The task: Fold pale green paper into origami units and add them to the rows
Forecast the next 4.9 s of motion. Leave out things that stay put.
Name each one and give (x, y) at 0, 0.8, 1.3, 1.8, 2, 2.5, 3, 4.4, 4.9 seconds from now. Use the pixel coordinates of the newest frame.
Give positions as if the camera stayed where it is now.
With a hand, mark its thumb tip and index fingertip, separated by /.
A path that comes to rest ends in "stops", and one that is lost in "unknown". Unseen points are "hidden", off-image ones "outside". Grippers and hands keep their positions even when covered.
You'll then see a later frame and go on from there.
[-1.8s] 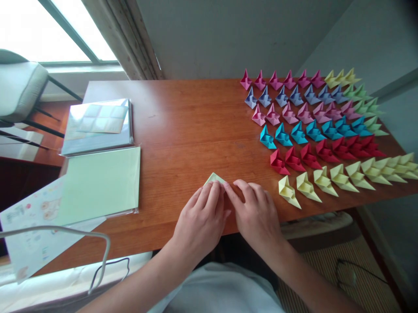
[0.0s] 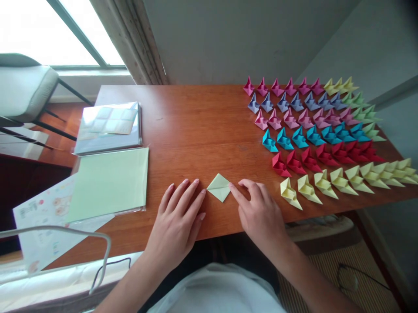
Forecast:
pale green folded origami paper: (219, 187) (222, 189) (219, 190) (222, 194) (223, 200) (229, 209) (220, 189) stops
left hand: (198, 213)/(207, 192) (218, 187)/(221, 181) (214, 190)/(216, 190) (219, 196)/(222, 186) (221, 200)/(219, 201) (226, 209)/(221, 220) (225, 197)/(220, 200) (223, 197)/(226, 196) (206, 193)/(216, 190)
right hand: (243, 200)/(229, 184) (234, 189)/(232, 185) (229, 191)/(230, 193) (235, 195)/(234, 198) (237, 197)/(236, 199) (233, 201)/(232, 207) (229, 197)/(225, 195) (228, 195)/(227, 195) (231, 194)/(217, 192)

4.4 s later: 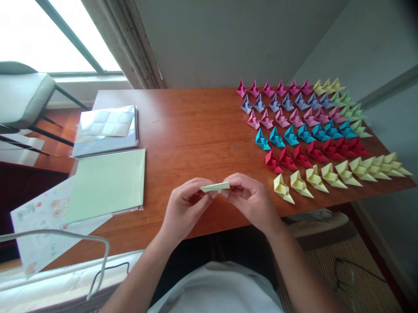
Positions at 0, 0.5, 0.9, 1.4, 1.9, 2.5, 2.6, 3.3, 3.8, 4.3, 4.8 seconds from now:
left hand: (218, 193)/(220, 193) (202, 192)/(212, 188) (206, 200)/(211, 195) (208, 191)/(209, 195) (207, 189)/(209, 193) (207, 189)/(206, 192) (207, 189)/(206, 192) (205, 189)/(203, 192) (205, 189)/(201, 192) (205, 190)/(200, 193) (211, 187)/(210, 180)
right hand: (222, 191)/(222, 191) (226, 191)/(212, 189) (226, 196)/(218, 192) stops

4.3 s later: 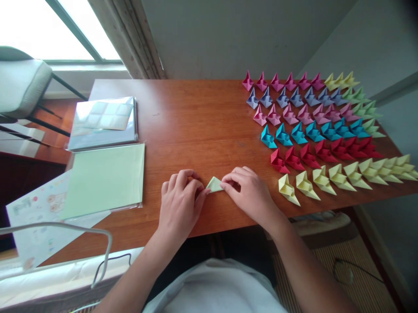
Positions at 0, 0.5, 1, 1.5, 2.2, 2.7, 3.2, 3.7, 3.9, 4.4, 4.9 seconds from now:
pale green folded origami paper: (215, 185) (215, 185) (215, 186) (212, 187) (222, 184) (220, 177) (218, 172) (218, 173) (219, 174) (220, 176) (224, 179)
left hand: (206, 188)/(201, 191) (213, 185)/(212, 178) (211, 188)/(212, 187) (211, 190)/(213, 183) (223, 186)/(222, 196) (224, 184)/(225, 191) (220, 178)/(219, 186) (221, 179)/(222, 187) (222, 180)/(223, 187) (224, 182)/(225, 189) (225, 184)/(226, 192)
right hand: (222, 182)/(223, 187) (224, 186)/(222, 190) (221, 190)/(220, 181) (226, 190)/(221, 193) (230, 183)/(229, 177) (227, 188)/(225, 189) (226, 186)/(225, 188) (226, 185)/(223, 193) (226, 183)/(223, 187) (226, 182)/(225, 186) (227, 178)/(226, 180)

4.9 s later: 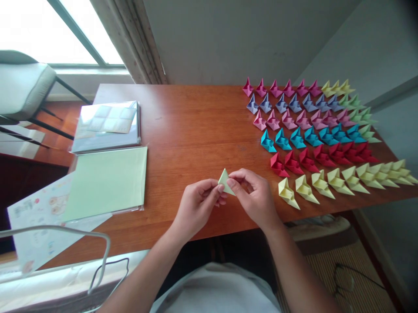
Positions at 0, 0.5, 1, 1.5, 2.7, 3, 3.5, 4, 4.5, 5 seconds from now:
pale green folded origami paper: (225, 183) (230, 188) (231, 190) (230, 186) (230, 188) (232, 193) (225, 180) (229, 187) (228, 185) (232, 183)
left hand: (227, 187)/(227, 195) (229, 191)/(229, 201) (230, 192)/(229, 204) (230, 189)/(228, 199) (229, 188)/(227, 196) (230, 190)/(229, 197) (226, 183)/(224, 188) (229, 190)/(227, 191) (221, 186)/(227, 181) (225, 191)/(226, 176)
right hand: (228, 182)/(228, 183) (230, 178)/(228, 181) (231, 177)/(230, 180) (235, 173)/(230, 178) (229, 186)/(228, 190) (230, 181)/(230, 188) (226, 189)/(224, 188) (235, 185)/(229, 197) (233, 190)/(224, 190) (237, 183)/(232, 183)

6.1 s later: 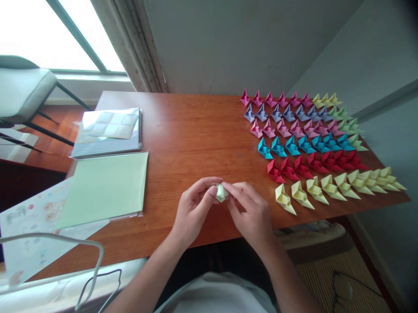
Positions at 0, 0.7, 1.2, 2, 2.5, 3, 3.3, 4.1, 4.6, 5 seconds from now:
pale green folded origami paper: (221, 193) (224, 194) (232, 192) (232, 198) (224, 185) (222, 187) (223, 188) (225, 197) (221, 191) (223, 189)
left hand: (218, 188)/(223, 184) (226, 196)/(223, 179) (229, 194)/(228, 199) (233, 202)/(232, 206) (224, 190)/(223, 193) (231, 196)/(224, 200) (233, 199)/(221, 204) (228, 193)/(225, 206) (229, 192)/(224, 202) (227, 192)/(225, 202)
right hand: (232, 195)/(220, 185) (227, 195)/(227, 191) (235, 193)/(234, 191) (230, 189)/(229, 198) (234, 183)/(230, 183) (227, 190)/(223, 192) (227, 186)/(224, 191) (226, 186)/(225, 194) (226, 188)/(222, 191) (227, 186)/(224, 183)

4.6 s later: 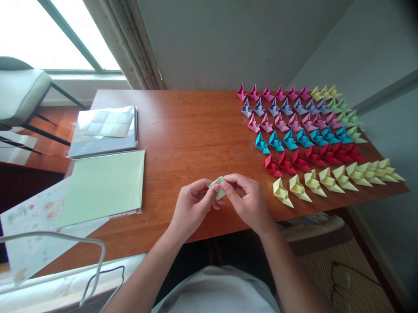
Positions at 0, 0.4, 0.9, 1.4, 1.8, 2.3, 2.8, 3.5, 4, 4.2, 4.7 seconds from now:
pale green folded origami paper: (218, 187) (220, 185) (220, 186) (216, 193) (217, 195) (217, 195) (217, 194) (218, 196) (217, 201) (217, 198) (223, 195)
left hand: (225, 187)/(222, 198) (223, 187)/(222, 197) (222, 188)/(222, 194) (209, 199)/(217, 195) (210, 201)/(217, 197) (212, 197)/(216, 197) (214, 192)/(214, 197) (213, 190)/(221, 183) (211, 194)/(215, 193) (209, 196)/(212, 196) (223, 199)/(220, 197)
right hand: (223, 183)/(219, 187) (224, 182)/(221, 179) (225, 182)/(222, 178) (218, 188)/(217, 189) (217, 206)/(216, 202) (220, 195)/(217, 201) (223, 194)/(219, 200) (221, 191)/(223, 195) (222, 194)/(219, 196) (221, 196)/(217, 187) (225, 194)/(223, 195)

